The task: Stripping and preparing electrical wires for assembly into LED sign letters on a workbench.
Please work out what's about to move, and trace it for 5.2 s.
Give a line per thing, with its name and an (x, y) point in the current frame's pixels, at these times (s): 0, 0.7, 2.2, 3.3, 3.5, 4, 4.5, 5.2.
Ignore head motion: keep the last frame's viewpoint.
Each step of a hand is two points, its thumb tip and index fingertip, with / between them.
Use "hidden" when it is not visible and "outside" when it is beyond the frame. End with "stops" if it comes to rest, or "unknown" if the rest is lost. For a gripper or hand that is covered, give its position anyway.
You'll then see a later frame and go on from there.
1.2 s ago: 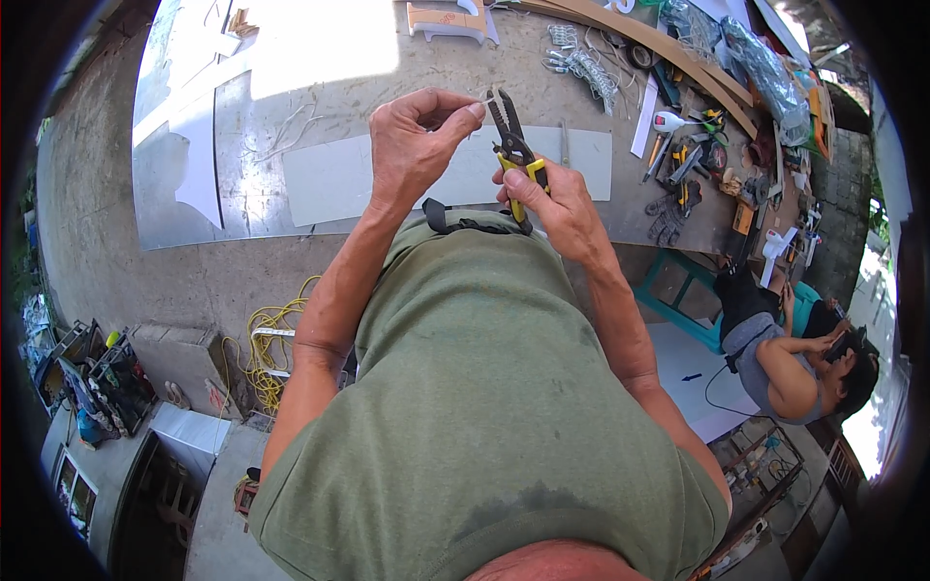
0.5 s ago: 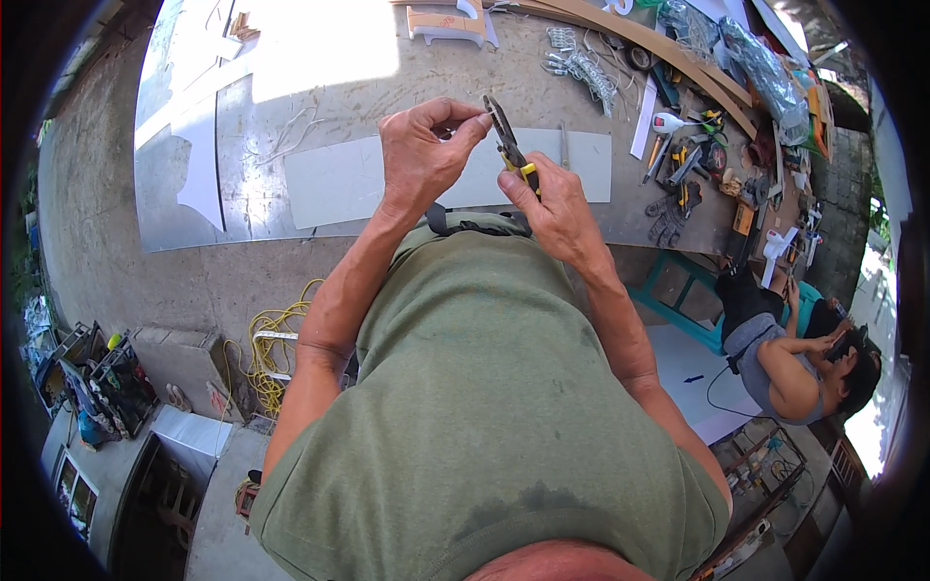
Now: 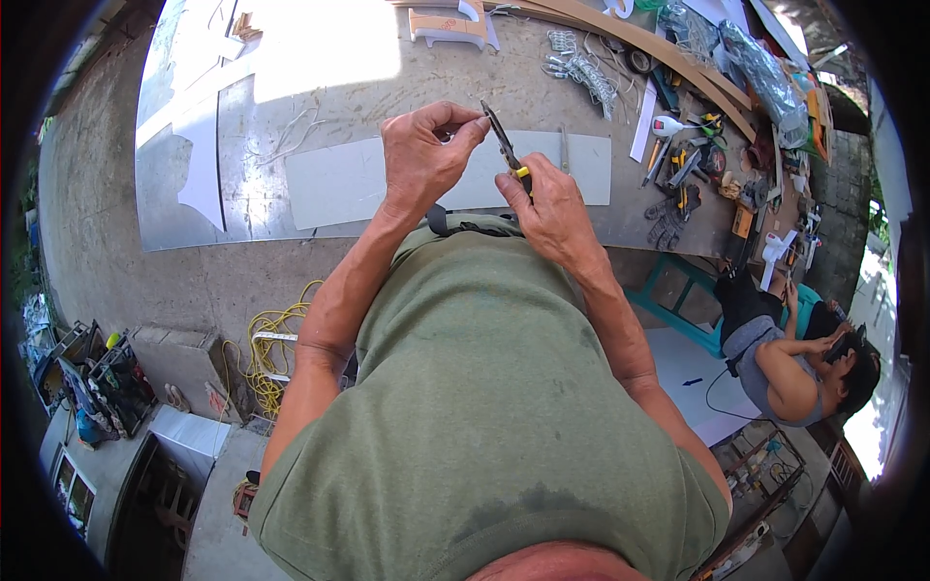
yellow-handled wire stripper: (511, 157) (509, 159) (529, 116) (503, 148) (504, 148) (507, 150) (507, 152) (533, 143)
short white wire: (485, 116) (480, 120) (489, 137) (475, 100) (479, 105) (483, 109) (481, 108) (491, 127)
left hand: (483, 121)/(479, 117) (478, 122)/(476, 120) (478, 132)/(485, 126) (467, 103)/(465, 97) (473, 112)/(469, 102) (479, 117)/(474, 108) (475, 117)/(470, 110) (467, 120)/(480, 127)
right hand: (498, 178)/(519, 181) (498, 181)/(519, 177) (494, 149)/(498, 139) (498, 169)/(498, 182) (497, 169)/(501, 183) (495, 171)/(510, 183) (495, 170)/(512, 177) (524, 162)/(530, 171)

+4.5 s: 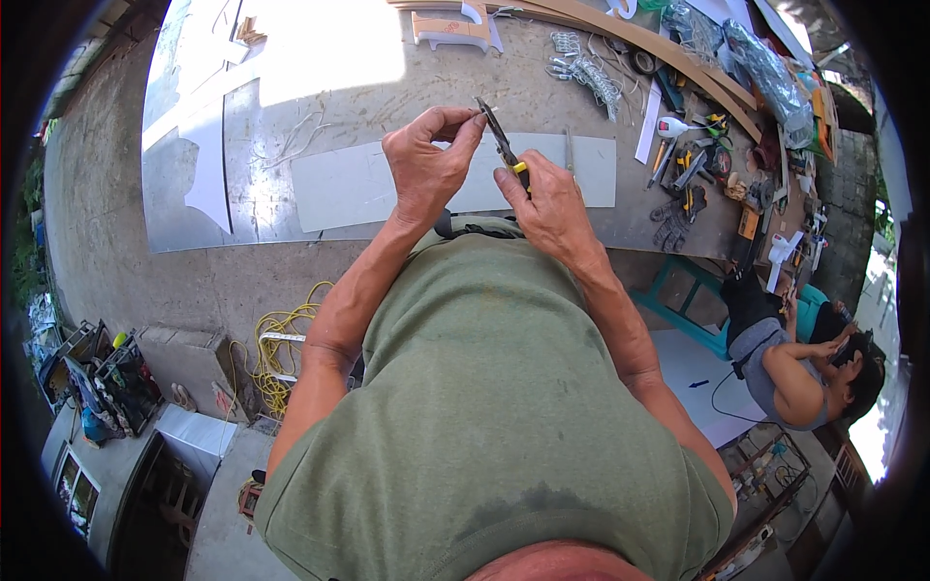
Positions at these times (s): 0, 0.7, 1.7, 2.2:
yellow-handled wire stripper: (510, 155) (536, 146) (520, 97) (522, 98)
short white wire: (484, 112) (494, 131) (461, 153) (479, 152)
left hand: (478, 121)/(473, 113) (469, 125)/(482, 131) (462, 134)/(464, 122) (480, 134)/(484, 134)
right hand: (498, 174)/(516, 180) (527, 165)/(533, 174) (486, 130)/(492, 113) (491, 133)/(493, 132)

